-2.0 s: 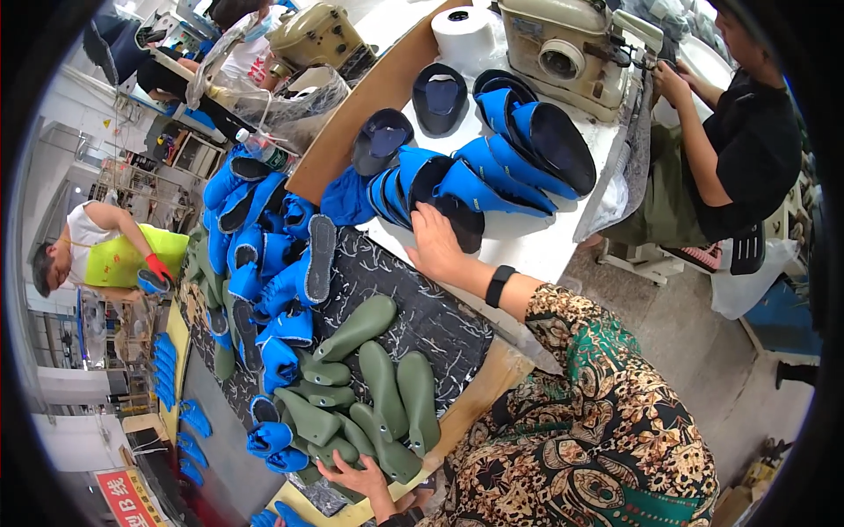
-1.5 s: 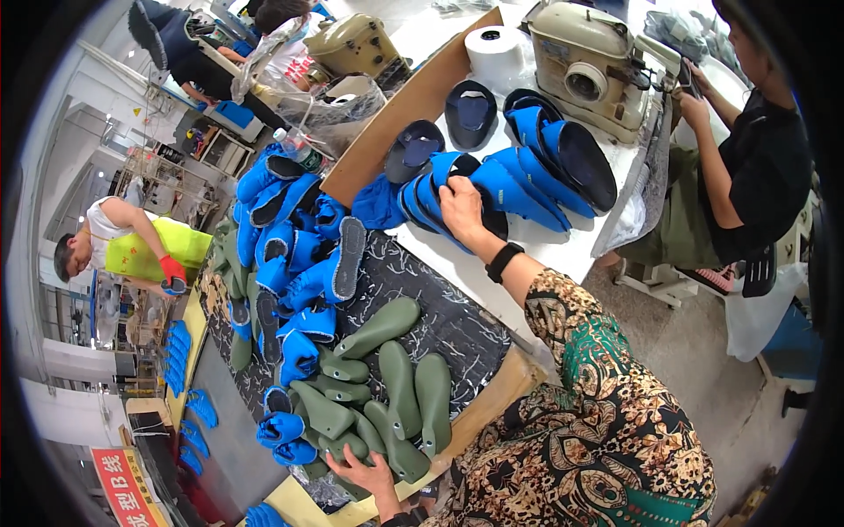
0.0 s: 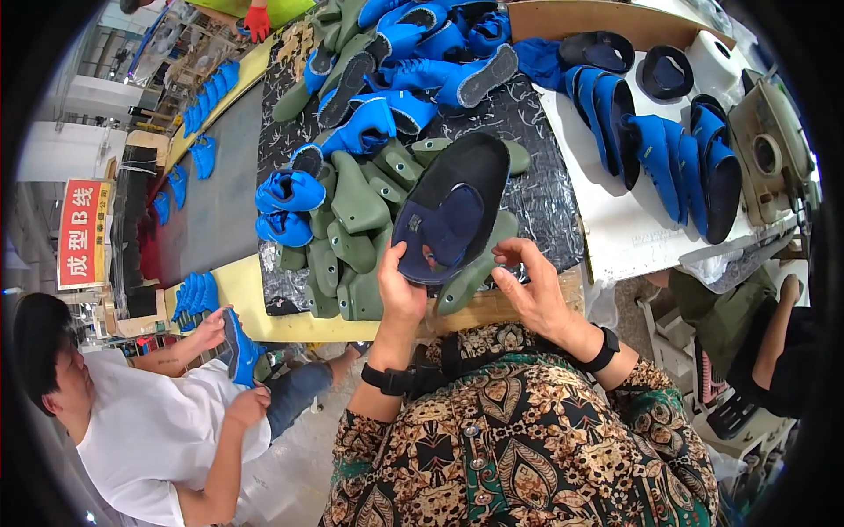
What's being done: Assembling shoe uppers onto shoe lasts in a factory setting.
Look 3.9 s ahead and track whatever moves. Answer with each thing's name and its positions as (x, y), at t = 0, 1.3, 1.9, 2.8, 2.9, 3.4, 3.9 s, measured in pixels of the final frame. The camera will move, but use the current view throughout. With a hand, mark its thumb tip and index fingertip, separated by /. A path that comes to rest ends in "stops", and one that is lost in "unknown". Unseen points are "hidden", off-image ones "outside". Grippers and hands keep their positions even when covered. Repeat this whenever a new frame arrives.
blue shoe upper with dark insole: (452, 208) (442, 209) (575, 207) (653, 83) (650, 90) stops
left hand: (397, 243)/(410, 229) (401, 246)/(416, 232) (490, 288)/(484, 249) (475, 287)/(475, 257) (476, 286)/(478, 257) (481, 285)/(481, 255) (460, 307)/(457, 273)
right hand: (494, 274)/(502, 247) (486, 284)/(493, 259) (582, 239)/(572, 237) (642, 96)/(636, 90) (649, 92)/(640, 87) (533, 194)/(532, 189) (464, 272)/(465, 247)

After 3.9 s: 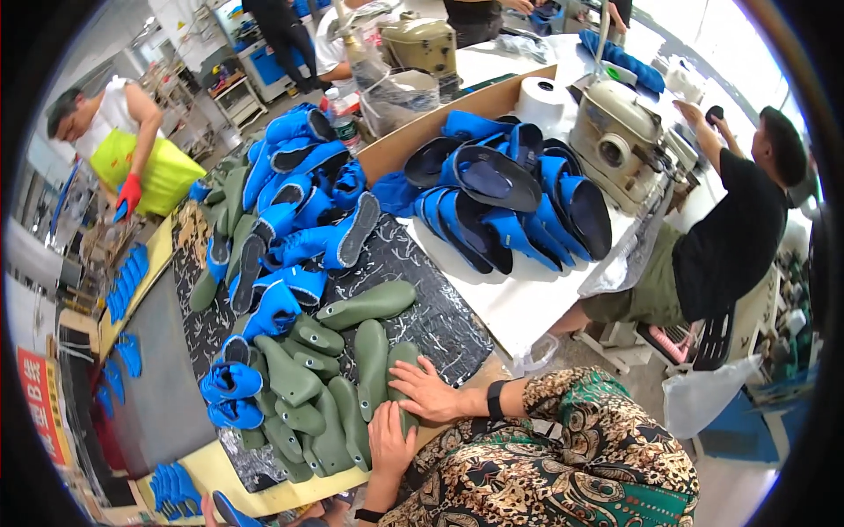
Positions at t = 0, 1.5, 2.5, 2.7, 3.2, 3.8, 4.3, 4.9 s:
blue shoe with gray stitched sole: (347, 236) (347, 236) (293, 279) (284, 263) (295, 268) stops
green plastic shoe last: (368, 304) (357, 304) (366, 303) (366, 303) (366, 303) (366, 303) (340, 306) (330, 304)
left hand: (413, 430)/(396, 405) (356, 439)/(334, 426) (363, 444)/(339, 428) (359, 436)/(335, 421) (327, 454)/(301, 448) (310, 451)/(288, 450) (308, 451)/(285, 451) (303, 449)/(278, 450)
right hand: (402, 401)/(394, 382) (368, 308)/(369, 291) (289, 312)/(296, 293) (280, 310)/(285, 288) (384, 400)/(368, 377) (354, 384)/(345, 367) (353, 323)/(354, 295) (348, 346)/(338, 321)

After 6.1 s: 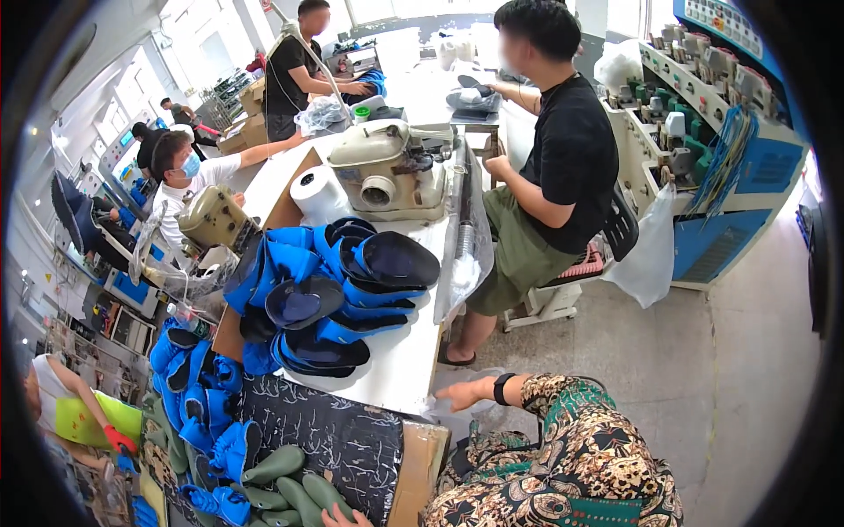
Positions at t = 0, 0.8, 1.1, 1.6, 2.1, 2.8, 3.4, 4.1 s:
left hand: (353, 509)/(329, 505) (353, 510)/(329, 503) (354, 513)/(331, 505) (354, 512)/(332, 503) (354, 516)/(330, 507) (354, 510)/(328, 504) (352, 510)/(330, 505) outside
right hand: (452, 406)/(436, 392) (474, 313)/(472, 302) (440, 335)/(437, 334) (497, 286)/(509, 268) (508, 261)/(516, 248) (451, 302)/(447, 288) (475, 375)/(470, 368) (414, 294)/(413, 274)

